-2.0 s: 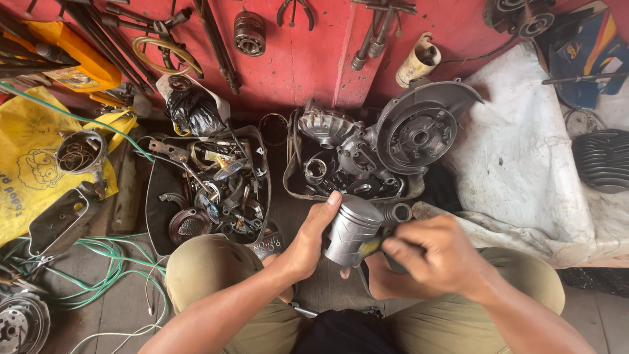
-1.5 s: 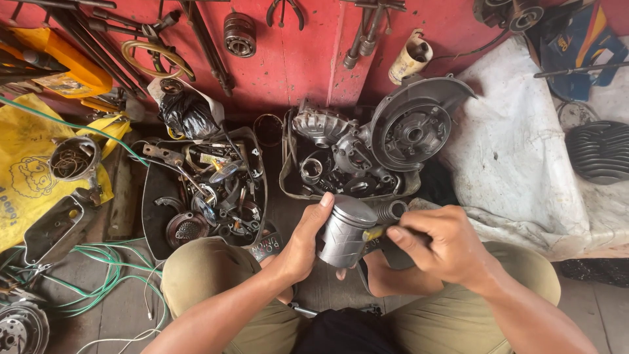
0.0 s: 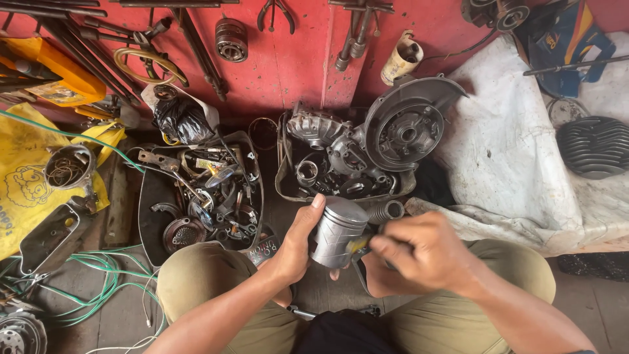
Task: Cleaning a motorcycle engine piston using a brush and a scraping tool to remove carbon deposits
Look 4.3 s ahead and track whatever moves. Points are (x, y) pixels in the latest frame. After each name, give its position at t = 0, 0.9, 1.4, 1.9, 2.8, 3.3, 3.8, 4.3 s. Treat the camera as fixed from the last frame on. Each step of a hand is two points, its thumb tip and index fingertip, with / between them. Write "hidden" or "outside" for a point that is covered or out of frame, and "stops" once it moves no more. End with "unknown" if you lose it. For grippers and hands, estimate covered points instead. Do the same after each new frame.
silver engine piston: (338, 233) (338, 235) (337, 237) (343, 243) stops
small brush with yellow head: (365, 242) (362, 243) (378, 219) (376, 232) (403, 245) (377, 231) (427, 202) (380, 231)
left hand: (321, 197)/(365, 225) (321, 196)/(365, 222) (321, 201)/(363, 234) (330, 205)/(353, 261) (328, 206)/(349, 265) (331, 208)/(356, 262) (330, 209)/(359, 259) (329, 205)/(359, 247)
right hand: (370, 241)/(397, 261) (372, 240)/(398, 259) (390, 214)/(409, 239) (385, 238)/(397, 251) (414, 249)/(408, 256) (387, 241)/(383, 256) (438, 210)/(437, 234) (390, 235)/(416, 249)

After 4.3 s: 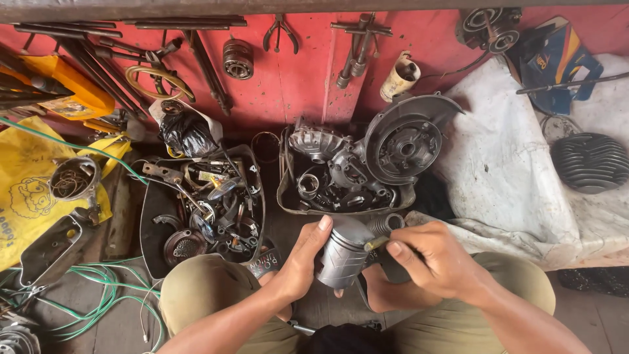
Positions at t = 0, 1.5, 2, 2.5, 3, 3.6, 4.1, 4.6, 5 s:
silver engine piston: (345, 254) (341, 236) (342, 237) (341, 233) (339, 232) (334, 224) (342, 230) stops
small brush with yellow head: (380, 242) (358, 252) (356, 254) (358, 244) (368, 226) (387, 272) (365, 241) (357, 257) (370, 233)
left hand: (331, 216)/(360, 258) (329, 202)/(365, 228) (330, 201)/(368, 227) (329, 198)/(363, 227) (326, 195)/(363, 225) (314, 190)/(353, 217) (328, 196)/(363, 226) (325, 197)/(363, 231) (330, 195)/(364, 233)
right hand: (390, 245)/(416, 260) (367, 251)/(397, 266) (366, 253)/(393, 268) (367, 245)/(397, 266) (378, 226)/(399, 246) (395, 266)/(423, 277) (375, 240)/(395, 259) (368, 254)/(374, 275) (376, 238)/(400, 255)

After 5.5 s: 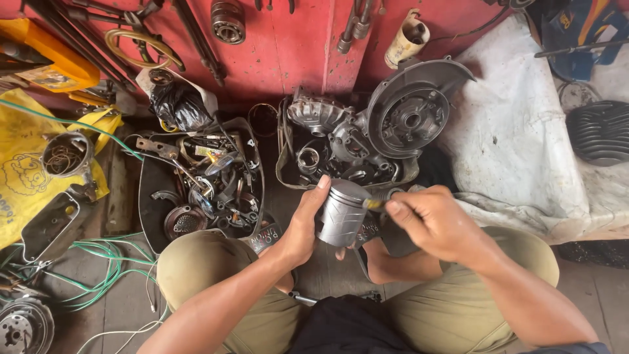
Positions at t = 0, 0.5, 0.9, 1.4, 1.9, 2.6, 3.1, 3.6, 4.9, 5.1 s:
silver engine piston: (343, 213) (339, 215) (338, 213) (342, 213) (344, 217) (352, 227) (345, 208) (348, 205) (343, 217) (338, 215)
small brush with yellow head: (377, 205) (374, 203) (359, 232) (354, 244) (368, 217) (407, 181) (371, 203) (375, 197) (376, 228) (375, 215)
left hand: (329, 178)/(369, 204) (323, 179)/(366, 207) (315, 180)/(364, 203) (324, 182)/(368, 203) (328, 183)/(370, 206) (339, 192)/(373, 222) (329, 177)/(367, 200) (323, 172)/(373, 198) (325, 180)/(366, 207) (315, 178)/(364, 205)
right hand: (389, 204)/(402, 232) (386, 203)/(402, 232) (376, 223)/(393, 257) (376, 228)/(394, 253) (381, 217)/(400, 247) (419, 181)/(431, 221) (381, 196)/(400, 228) (388, 201)/(406, 230) (396, 233)/(401, 246) (390, 214)/(407, 241)

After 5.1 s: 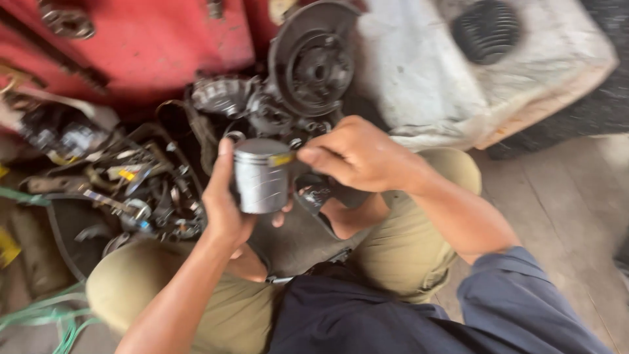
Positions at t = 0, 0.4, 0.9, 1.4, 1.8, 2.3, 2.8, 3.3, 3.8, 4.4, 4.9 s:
silver engine piston: (261, 176) (266, 168) (264, 168) (252, 145) (234, 118) (216, 114) (245, 121) (255, 142) (261, 150) (246, 144) (268, 157)
small brush with yellow head: (285, 159) (290, 194) (287, 205) (292, 142) (285, 118) (272, 129) (287, 112) (293, 138) (289, 169) (306, 147) (282, 176)
left hand: (220, 144)/(288, 158) (222, 137)/(291, 149) (237, 137)/(292, 152) (234, 126)/(270, 133) (202, 114)/(236, 98) (192, 107)/(199, 83) (216, 107)/(253, 108) (224, 110)/(270, 117) (217, 118)/(270, 132) (222, 112)/(262, 130) (252, 127)/(282, 154)
right hand: (298, 153)/(328, 176) (298, 175)/(337, 195) (296, 190)/(329, 205) (303, 137)/(314, 161) (297, 109)/(314, 154) (284, 120)/(307, 162) (298, 109)/(314, 150) (301, 132)/(323, 155) (290, 162)/(315, 171) (312, 138)/(327, 156) (289, 169)/(309, 176)

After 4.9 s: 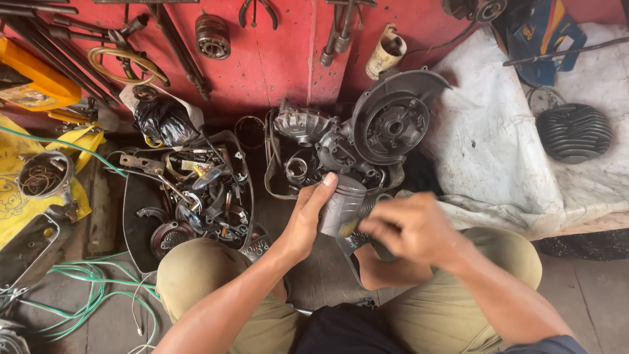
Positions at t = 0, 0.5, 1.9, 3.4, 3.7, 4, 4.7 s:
small brush with yellow head: (351, 228) (348, 246) (363, 214) (359, 211) (367, 201) (374, 195) (370, 193)
left hand: (339, 179)/(353, 206) (343, 186)/(359, 213) (331, 178)/(356, 211) (320, 178)/(355, 201) (333, 180)/(364, 200) (349, 195)/(351, 192) (364, 224)/(336, 179)
right hand: (360, 224)/(374, 234) (356, 237)/(372, 248) (370, 215)/(380, 221) (366, 212)/(374, 218) (372, 196)/(389, 218) (380, 186)/(397, 209) (377, 191)/(389, 218)

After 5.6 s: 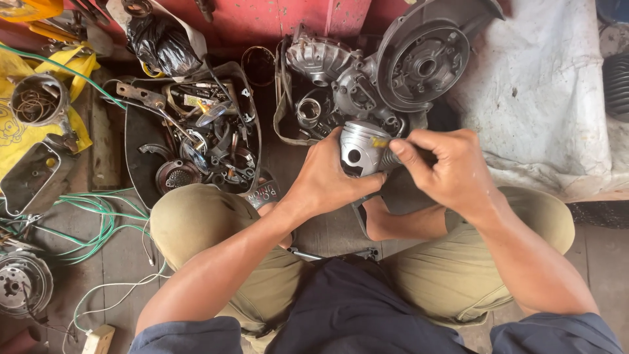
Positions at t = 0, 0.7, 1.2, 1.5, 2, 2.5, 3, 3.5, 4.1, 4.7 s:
silver engine piston: (364, 148) (358, 147) (357, 147) (356, 148) (359, 150) (370, 160) (358, 151) (357, 127) (367, 128) (371, 127)
small brush with yellow head: (383, 144) (381, 137) (377, 143) (360, 169) (362, 169) (387, 136) (387, 143) (372, 147) (399, 121) (382, 145)
left hand: (385, 180)/(362, 146) (385, 178)/(359, 153) (383, 174)/(357, 154) (378, 173)/(353, 153) (377, 176)/(354, 154) (388, 188)/(363, 151) (371, 176)/(338, 128) (367, 163)/(331, 100) (369, 147)/(341, 94) (371, 146)/(345, 97)
right hand: (395, 139)/(412, 167) (390, 140)/(408, 167) (383, 147)/(404, 172) (372, 162)/(396, 185) (374, 165)/(399, 188) (394, 138)/(417, 167) (398, 143)/(413, 173) (383, 147)/(397, 173) (409, 126)/(421, 162) (389, 147)/(398, 173)

